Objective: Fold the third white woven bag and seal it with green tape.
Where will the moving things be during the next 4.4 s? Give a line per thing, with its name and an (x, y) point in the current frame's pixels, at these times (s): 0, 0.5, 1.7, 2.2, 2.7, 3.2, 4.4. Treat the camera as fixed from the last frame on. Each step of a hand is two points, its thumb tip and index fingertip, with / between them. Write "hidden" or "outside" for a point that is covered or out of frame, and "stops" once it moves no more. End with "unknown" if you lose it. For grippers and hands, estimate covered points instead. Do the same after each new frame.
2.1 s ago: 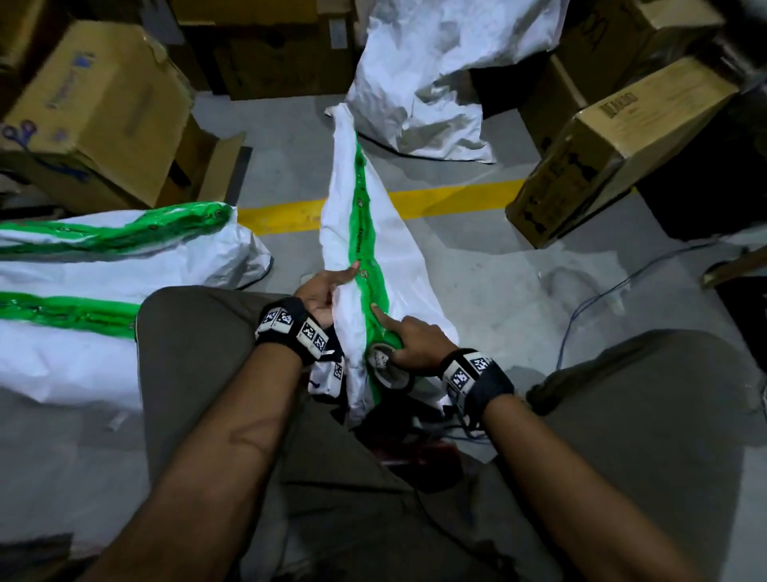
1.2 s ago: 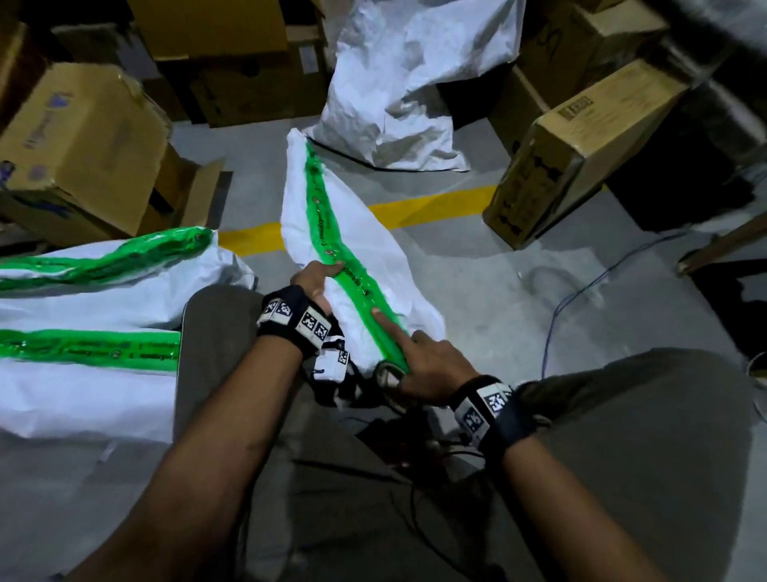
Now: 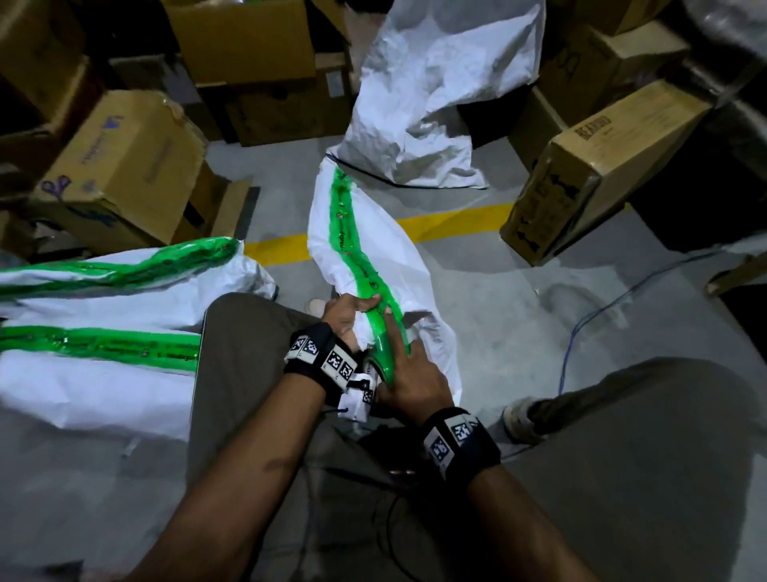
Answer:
white woven bag with green tape: (378, 276) (381, 268) hidden hidden (275, 278) (350, 273) (355, 269)
roll of green tape: (379, 370) (389, 372) hidden hidden hidden (340, 372) (340, 372)
blue-handled scissors: (56, 188) (56, 188) (56, 188) (49, 191) (156, 193) (371, 365) hidden
left hand: (383, 303)/(384, 296) (394, 317)/(403, 302) unknown
right hand: (371, 368)/(392, 313) (378, 373)/(413, 311) (51, 213)/(43, 212) (73, 203)/(75, 200) (172, 171)/(156, 159) (376, 335)/(358, 341) (375, 369)/(387, 345)

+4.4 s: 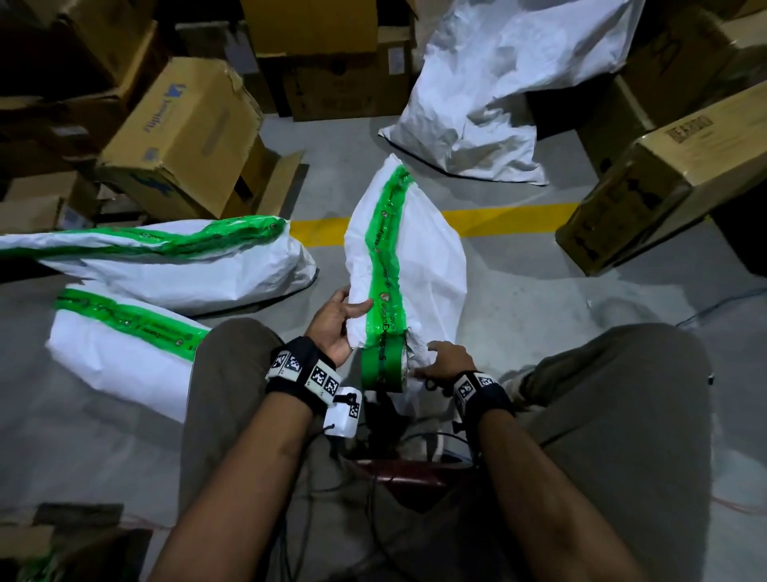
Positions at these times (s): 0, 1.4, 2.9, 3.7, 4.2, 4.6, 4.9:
white woven bag with green tape: (405, 266) (388, 252) (401, 255) (401, 243) stops
roll of green tape: (383, 364) (387, 363) (373, 376) (388, 372) (394, 375) (392, 376) (392, 381)
blue-handled scissors: hidden (418, 385) (385, 342) (394, 350) (436, 303) (452, 315) (448, 333)
left hand: (371, 308)/(369, 289) (379, 299)/(375, 311) (389, 366)/(400, 338) (396, 368)/(394, 324) (403, 372)/(396, 323) (398, 371)/(395, 318) (401, 373)/(400, 325)
right hand: (414, 371)/(428, 347) (376, 351)/(391, 368) (354, 338)/(386, 330) (393, 371)/(414, 358) (435, 323)/(446, 328) (445, 320)/(457, 344) (449, 336)/(445, 345)

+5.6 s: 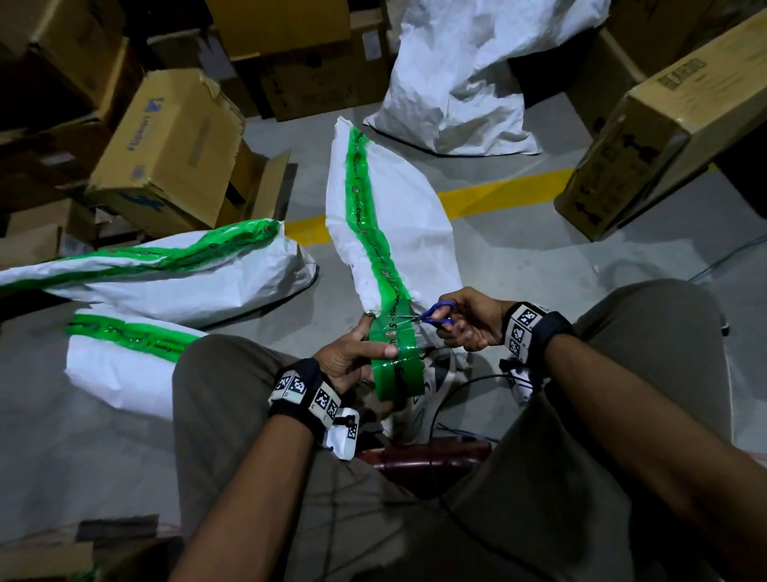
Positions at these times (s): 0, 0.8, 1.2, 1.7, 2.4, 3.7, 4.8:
roll of green tape: (397, 366) (394, 367) (394, 370) (394, 368) (397, 369) (422, 308) (240, 290)
blue-handled scissors: (428, 316) (426, 313) (432, 326) (433, 318) (419, 312) (421, 261) (199, 280)
left hand: (403, 358)/(404, 311) (402, 359)/(402, 314) (404, 363)/(405, 313) (403, 366)/(403, 314) (405, 365)/(403, 308) (429, 291)/(421, 245) (180, 281)/(189, 268)
right hand: (434, 323)/(451, 327) (438, 324)/(448, 312) (439, 340)/(448, 347) (438, 328)/(451, 337) (424, 322)/(433, 330) (439, 274)/(428, 264) (253, 286)/(249, 280)

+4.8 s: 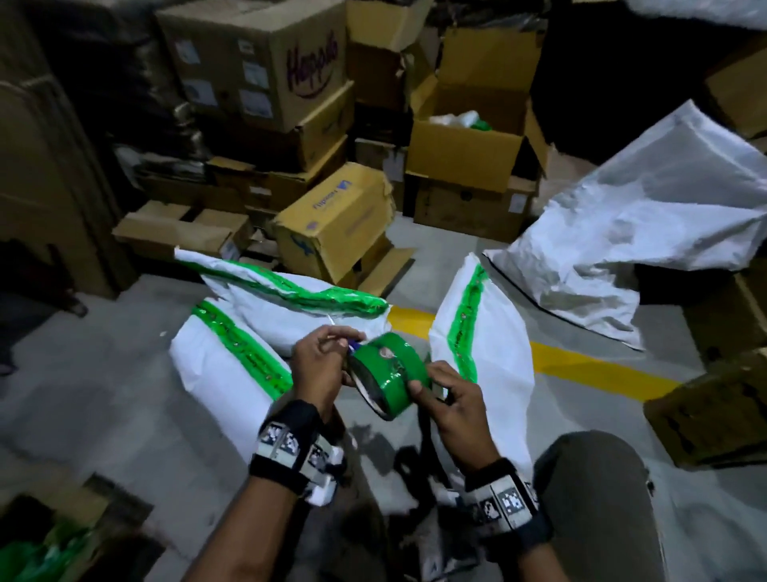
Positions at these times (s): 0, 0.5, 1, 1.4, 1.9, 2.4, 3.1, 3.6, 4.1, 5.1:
white woven bag with green tape: (485, 348) (485, 348) (485, 348) (485, 348) (478, 364) (482, 355) (485, 352) (482, 345) (485, 375) (474, 376)
roll of green tape: (388, 374) (343, 222) (319, 209) stops
blue-handled scissors: (354, 347) (294, 257) (300, 222) stops
left hand: (343, 342)/(356, 337) (288, 246)/(289, 243) (295, 219)/(296, 220) (307, 231)/(308, 238) (456, 356)/(440, 375) (481, 411)/(466, 417) (490, 410)/(466, 413) (464, 405)/(448, 402) (467, 451)/(461, 444) (437, 456)/(429, 422)
right hand: (408, 381)/(403, 374) (335, 235)/(339, 230) (323, 219)/(318, 209) (334, 248)/(332, 247) (486, 345)/(482, 342) (486, 436)/(480, 408) (470, 422)/(482, 416) (488, 419)/(474, 406) (468, 382)/(495, 371) (481, 381)/(481, 381)

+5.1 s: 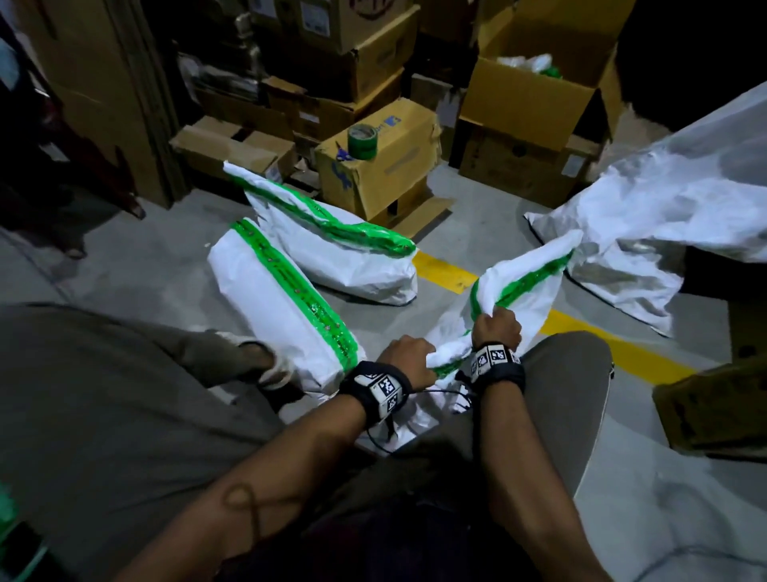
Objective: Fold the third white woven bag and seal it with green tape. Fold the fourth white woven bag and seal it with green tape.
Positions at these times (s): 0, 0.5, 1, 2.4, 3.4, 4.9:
white woven bag with green tape: (485, 326) (469, 328) (465, 313) (429, 291) hidden (390, 301)
plain white woven bag: (659, 210) (659, 210) (659, 210) (659, 210) (659, 210) (689, 216)
left hand: (431, 373)/(431, 346) (409, 386)/(405, 373) (421, 344)/(408, 336) (429, 267)/(425, 252) outside outside/(762, 118)
right hand: (487, 320)/(488, 321) (450, 317)/(456, 317) (454, 277)/(460, 264) (468, 247)/(466, 244) outside outside

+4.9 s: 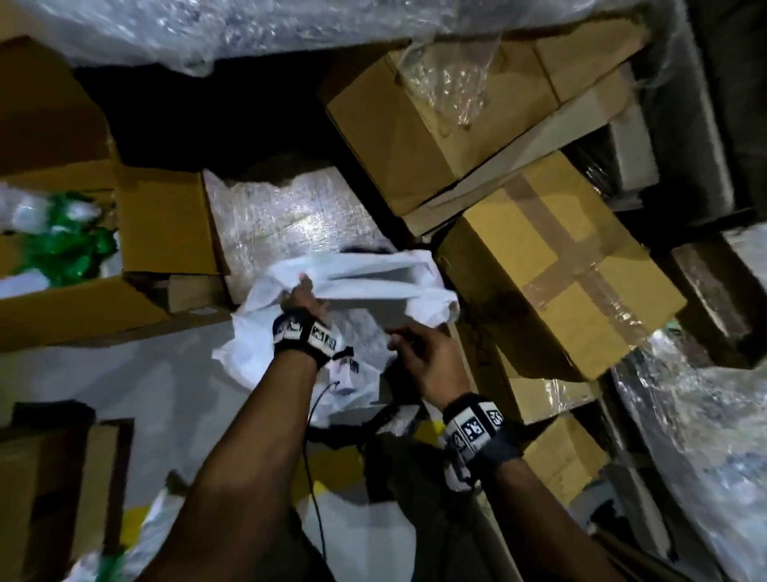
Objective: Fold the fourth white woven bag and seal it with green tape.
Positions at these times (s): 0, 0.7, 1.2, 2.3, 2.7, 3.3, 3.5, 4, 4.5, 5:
plain white woven bag: (342, 324) (290, 404) (196, 498) outside outside outside outside outside outside outside
left hand: (313, 277)/(310, 288) outside outside outside outside outside outside outside outside outside
right hand: (395, 336)/(388, 331) (332, 501)/(371, 490) outside outside outside outside outside outside outside outside

